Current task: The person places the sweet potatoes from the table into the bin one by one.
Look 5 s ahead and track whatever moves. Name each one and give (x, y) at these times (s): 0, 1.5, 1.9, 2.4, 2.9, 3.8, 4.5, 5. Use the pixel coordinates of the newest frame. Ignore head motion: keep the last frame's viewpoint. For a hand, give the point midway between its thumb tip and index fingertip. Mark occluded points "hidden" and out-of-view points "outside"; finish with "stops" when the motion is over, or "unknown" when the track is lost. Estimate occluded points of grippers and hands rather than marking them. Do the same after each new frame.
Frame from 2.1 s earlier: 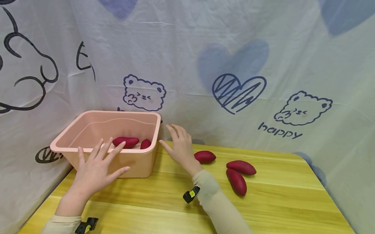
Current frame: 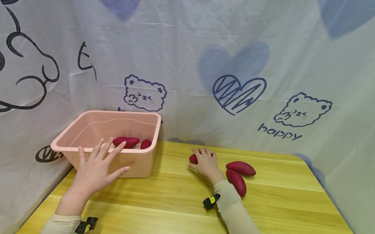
dark red sweet potato: (202, 158) (201, 155) (197, 153) (190, 144) (182, 138) (160, 121) (137, 121) (131, 127)
right hand: (188, 155) (195, 151) (192, 149) (187, 141) (179, 134) (159, 118) (138, 119) (131, 124)

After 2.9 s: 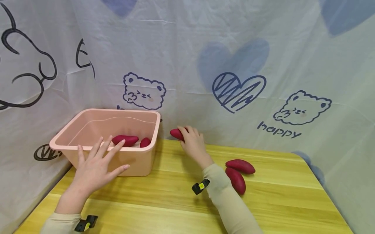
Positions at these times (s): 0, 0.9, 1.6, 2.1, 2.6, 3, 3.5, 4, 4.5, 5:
dark red sweet potato: (182, 136) (159, 119) (137, 119) (131, 125) (133, 126) (134, 144) hidden hidden hidden hidden
right hand: (178, 133) (158, 117) (138, 118) (131, 123) (133, 125) (133, 124) (135, 123) (140, 126) (146, 133) (158, 139)

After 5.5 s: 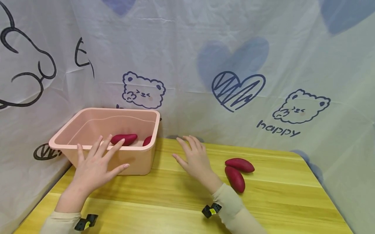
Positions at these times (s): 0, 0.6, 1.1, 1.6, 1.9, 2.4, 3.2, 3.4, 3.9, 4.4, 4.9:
dark red sweet potato: (235, 179) (235, 179) (235, 179) (235, 178) (235, 178) (235, 178) (229, 170) (228, 168) (222, 166) (211, 161) (205, 155)
right hand: (174, 145) (194, 152) (209, 160) (217, 166) (219, 169) (222, 169) (217, 163) (217, 162) (211, 161) (202, 156) (196, 151)

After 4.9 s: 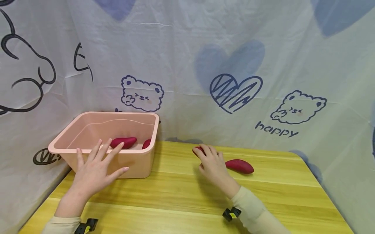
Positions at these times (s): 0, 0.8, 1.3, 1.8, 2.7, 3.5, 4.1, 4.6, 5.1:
dark red sweet potato: (204, 157) (187, 148) (177, 138) (166, 130) (151, 123) (140, 123) (135, 127) (136, 126) (137, 145)
right hand: (196, 153) (181, 144) (172, 136) (162, 129) (149, 121) (137, 122) (132, 126) stops

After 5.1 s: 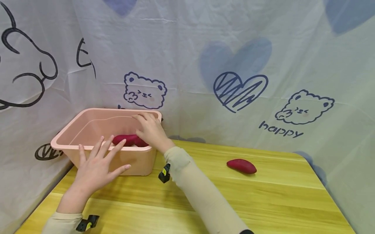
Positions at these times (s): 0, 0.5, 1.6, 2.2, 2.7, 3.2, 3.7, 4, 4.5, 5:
right hand: (136, 122) (138, 121) (145, 124) (151, 129) (163, 138) (176, 149) (189, 152) (196, 153) (205, 152) (214, 153)

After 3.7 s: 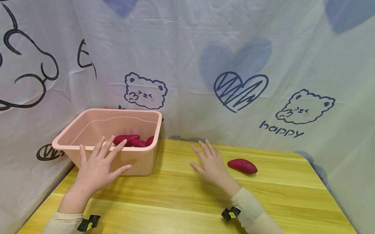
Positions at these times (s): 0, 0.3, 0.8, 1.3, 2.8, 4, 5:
dark red sweet potato: (243, 166) (243, 166) (243, 166) (243, 166) (241, 166) (234, 161) (224, 159)
right hand: (190, 152) (196, 153) (205, 152) (214, 153) (230, 159) (224, 154) (215, 154)

